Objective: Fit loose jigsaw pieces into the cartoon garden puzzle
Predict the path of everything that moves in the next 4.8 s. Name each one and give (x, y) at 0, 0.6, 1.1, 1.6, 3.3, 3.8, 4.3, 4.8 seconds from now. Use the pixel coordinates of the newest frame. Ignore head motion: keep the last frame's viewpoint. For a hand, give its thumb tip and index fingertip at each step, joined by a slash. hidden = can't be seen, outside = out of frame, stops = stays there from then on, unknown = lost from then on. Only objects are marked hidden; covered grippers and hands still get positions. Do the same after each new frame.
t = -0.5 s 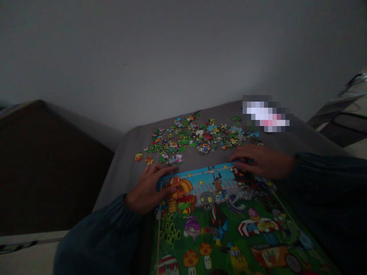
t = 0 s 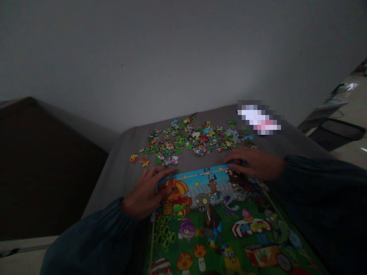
orange and yellow jigsaw piece: (144, 162) (145, 162) (145, 162) (134, 158) hidden hidden hidden hidden
left hand: (172, 187)/(176, 171) (147, 165)/(141, 157) (146, 162)/(149, 157) (138, 152)/(135, 149) (157, 140)/(153, 136) (158, 188)/(159, 178) (159, 193)/(161, 182) (160, 191)/(164, 179)

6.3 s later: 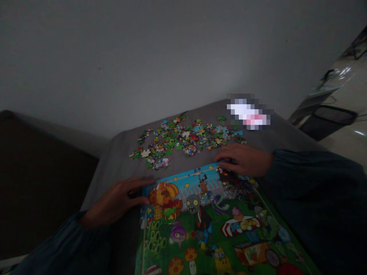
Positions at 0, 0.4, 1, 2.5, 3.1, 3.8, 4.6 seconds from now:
left hand: (151, 199)/(155, 183) (152, 195)/(153, 181) (155, 185)/(153, 174) (146, 156)/(143, 148) (165, 186)/(161, 185) (173, 216)/(186, 201) (177, 214)/(188, 207)
right hand: (219, 166)/(215, 164) (219, 165)/(215, 164) (220, 166)/(215, 164) (219, 164)/(215, 164) (219, 165)/(215, 164) (209, 240)/(191, 226) (202, 218)/(196, 207)

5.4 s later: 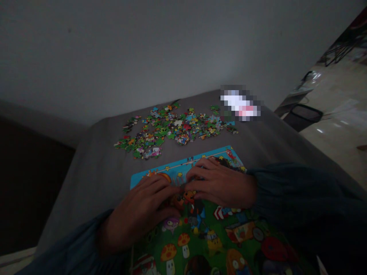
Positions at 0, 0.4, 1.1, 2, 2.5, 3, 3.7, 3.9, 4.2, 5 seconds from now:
orange and yellow jigsaw piece: (189, 198) (189, 211) (194, 212) (192, 205) (191, 206) (189, 204) outside outside outside outside
left hand: (176, 212)/(181, 196) (179, 220)/(185, 208) (183, 215)/(189, 203) (178, 218)/(183, 214) (184, 218)/(188, 209) (179, 220)/(190, 214) outside outside outside outside
right hand: (194, 199)/(185, 191) (195, 197)/(186, 195) (191, 201)/(185, 192) (200, 212)/(197, 201) (198, 212)/(196, 200) (198, 209)/(191, 197) (200, 195)/(197, 195) stops

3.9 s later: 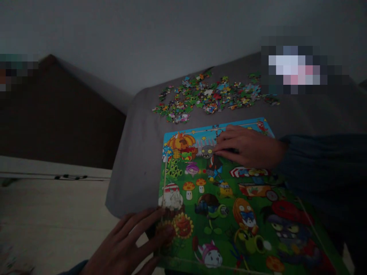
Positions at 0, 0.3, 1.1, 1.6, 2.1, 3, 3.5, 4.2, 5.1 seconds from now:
left hand: (148, 245)/(172, 230) (145, 248)/(166, 235) (145, 241)/(164, 227) (139, 240)/(156, 220) (165, 126)/(172, 118) (177, 120)/(183, 118) (177, 121)/(183, 120) (180, 95)/(186, 93) (180, 104)/(185, 99)
right hand: (218, 154)/(215, 154) (218, 154)/(215, 155) (219, 154)/(213, 155) (218, 153)/(214, 155) (217, 152)/(206, 151) (231, 121)/(227, 119) (227, 124)/(226, 128) stops

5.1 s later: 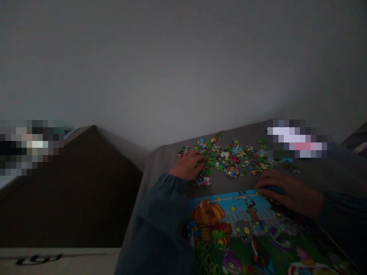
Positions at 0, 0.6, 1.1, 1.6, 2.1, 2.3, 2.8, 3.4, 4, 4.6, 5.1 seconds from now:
pile of loose jigsaw pieces: (228, 160) (228, 158) (228, 158) (227, 155) (234, 154) (235, 154) (246, 155) (253, 154) (256, 152) (238, 149) (235, 146)
left hand: (204, 165)/(206, 159) (205, 166)/(207, 162) (196, 156)/(198, 150) (205, 159)/(205, 151) (219, 142)/(219, 135) (224, 145)/(223, 139) (242, 146)/(240, 144) (242, 159)/(238, 147) (252, 175)/(244, 156) (265, 160)/(257, 147) (260, 152)/(255, 142)
right hand: (259, 192)/(255, 192) (259, 192)/(255, 191) (258, 189)/(255, 189) (257, 189)/(255, 188) (257, 189)/(253, 186) (255, 189)/(252, 185) (256, 188)/(252, 184) (259, 173)/(253, 158) (267, 174)/(262, 153) (271, 179)/(263, 160) (270, 169)/(264, 153)

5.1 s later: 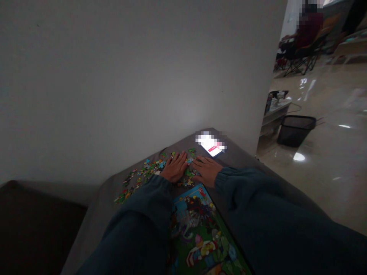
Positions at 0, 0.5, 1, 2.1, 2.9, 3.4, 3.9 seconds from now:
pile of loose jigsaw pieces: (163, 167) (162, 171) (169, 173) (163, 171) (168, 172) stops
left hand: (189, 164)/(189, 155) (186, 178)/(186, 165) (168, 179)/(165, 168) (181, 179)/(177, 167) (156, 172)/(154, 164) (147, 185)/(145, 174) (162, 187)/(158, 173)
right hand: (193, 177)/(190, 164) (190, 176)/(188, 164) (189, 178)/(191, 164) (188, 186)/(190, 169) stops

